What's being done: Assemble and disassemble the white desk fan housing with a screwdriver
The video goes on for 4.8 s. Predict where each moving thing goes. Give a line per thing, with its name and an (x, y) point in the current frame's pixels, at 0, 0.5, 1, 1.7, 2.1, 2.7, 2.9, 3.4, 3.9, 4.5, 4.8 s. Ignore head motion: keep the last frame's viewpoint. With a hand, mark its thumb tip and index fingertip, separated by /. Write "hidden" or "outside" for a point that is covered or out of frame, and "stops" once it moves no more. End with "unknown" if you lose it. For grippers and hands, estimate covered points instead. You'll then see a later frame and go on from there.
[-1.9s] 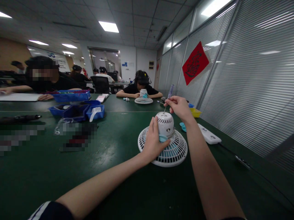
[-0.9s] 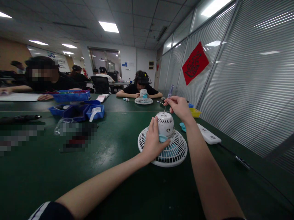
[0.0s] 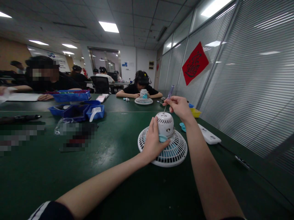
purple-handled screwdriver: (169, 98) (169, 98) (168, 98) (168, 98) (168, 98) (168, 98) (168, 98) (168, 98) (168, 98) (180, 96) (183, 90)
light blue round cap: (163, 139) (163, 139) (163, 139) (163, 138) (163, 139) (163, 139) (163, 139) (163, 139) (163, 139) (158, 132) (150, 122)
left hand: (168, 141)/(157, 116) (168, 141)/(157, 116) (168, 141)/(157, 116) (168, 140)/(157, 116) (168, 140)/(157, 116) (168, 140)/(157, 116) (168, 141)/(157, 116) (168, 141)/(157, 116) (168, 141)/(157, 116) (164, 132)/(157, 116) (153, 116)/(153, 119)
right hand: (165, 100)/(164, 103) (165, 100)/(166, 104) (163, 100)/(166, 103) (165, 100)/(163, 103) (163, 101)/(166, 103) (165, 100)/(163, 103) (165, 100)/(163, 104) (164, 101)/(165, 104) (165, 101)/(165, 104) (174, 98)/(174, 103) (175, 90)/(175, 97)

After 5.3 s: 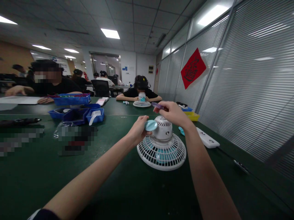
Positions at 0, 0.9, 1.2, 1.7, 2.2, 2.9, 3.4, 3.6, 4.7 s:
purple-handled screwdriver: (161, 108) (166, 112) (165, 112) (165, 113) (165, 114) (169, 111) (172, 126) (177, 163) (164, 133)
light blue round cap: (151, 125) (161, 116) (161, 117) stops
left hand: (147, 117)/(149, 117) (150, 122)/(154, 118) (150, 124)/(155, 120) (152, 124)/(156, 120) (152, 125)/(156, 120) (151, 124)/(155, 120) (139, 123)/(141, 122) (136, 124)/(137, 123) (136, 134)/(139, 135)
right hand: (160, 112)/(155, 113) (162, 114)/(164, 116) (163, 115)/(163, 115) (164, 117)/(163, 115) (163, 117)/(163, 117) (164, 113)/(168, 117) (172, 123)/(169, 127) (166, 166)/(159, 154) (164, 132)/(163, 133)

